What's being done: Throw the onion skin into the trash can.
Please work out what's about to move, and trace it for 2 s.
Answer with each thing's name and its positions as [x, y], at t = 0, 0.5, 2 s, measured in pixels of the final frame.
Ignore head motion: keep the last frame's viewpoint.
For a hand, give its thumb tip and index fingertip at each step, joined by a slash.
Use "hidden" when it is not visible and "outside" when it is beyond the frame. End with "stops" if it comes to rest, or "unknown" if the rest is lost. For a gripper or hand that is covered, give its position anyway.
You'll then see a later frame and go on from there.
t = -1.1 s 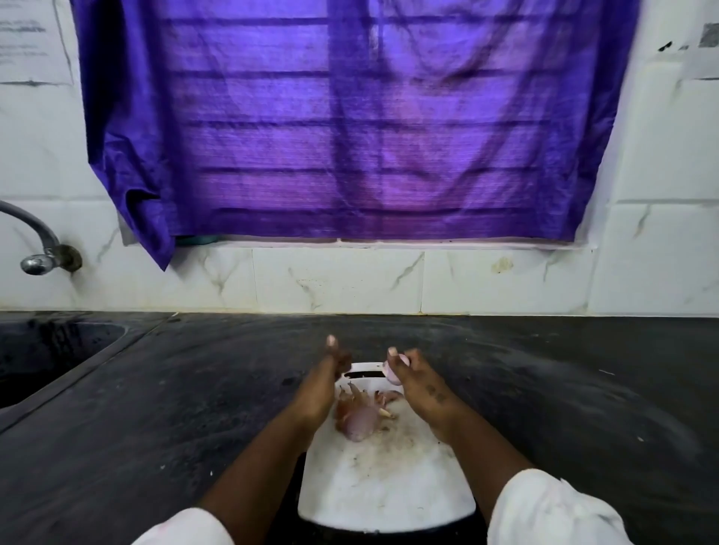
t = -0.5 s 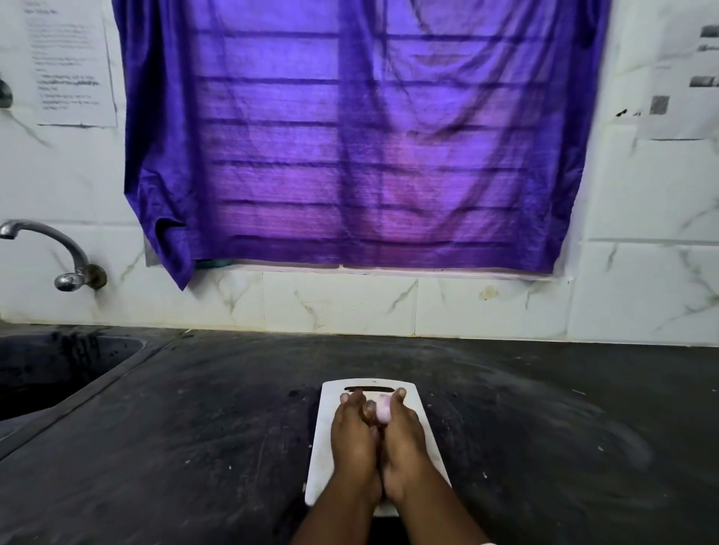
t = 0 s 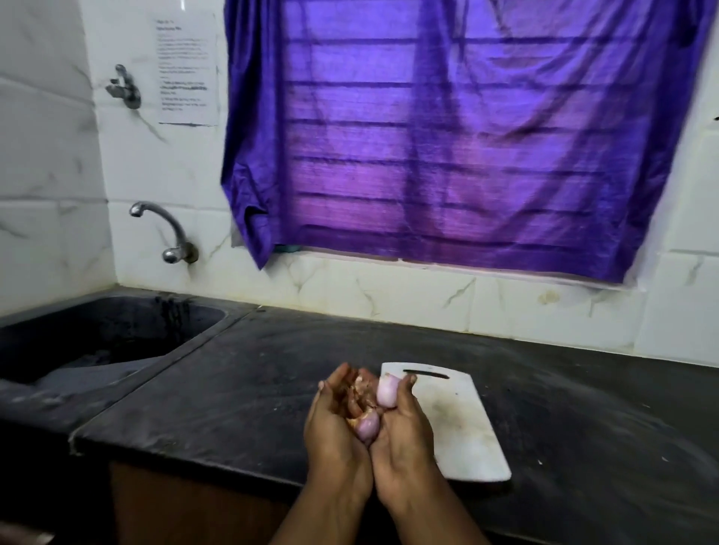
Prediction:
peeled onion: [388, 391] outside [445, 379]
bunch of onion skins: [363, 409] outside hidden
left hand: [332, 381]/[353, 371] outside [359, 388]/[382, 378]
right hand: [401, 371]/[354, 381] [96, 538]/outside [447, 359]/[437, 370]

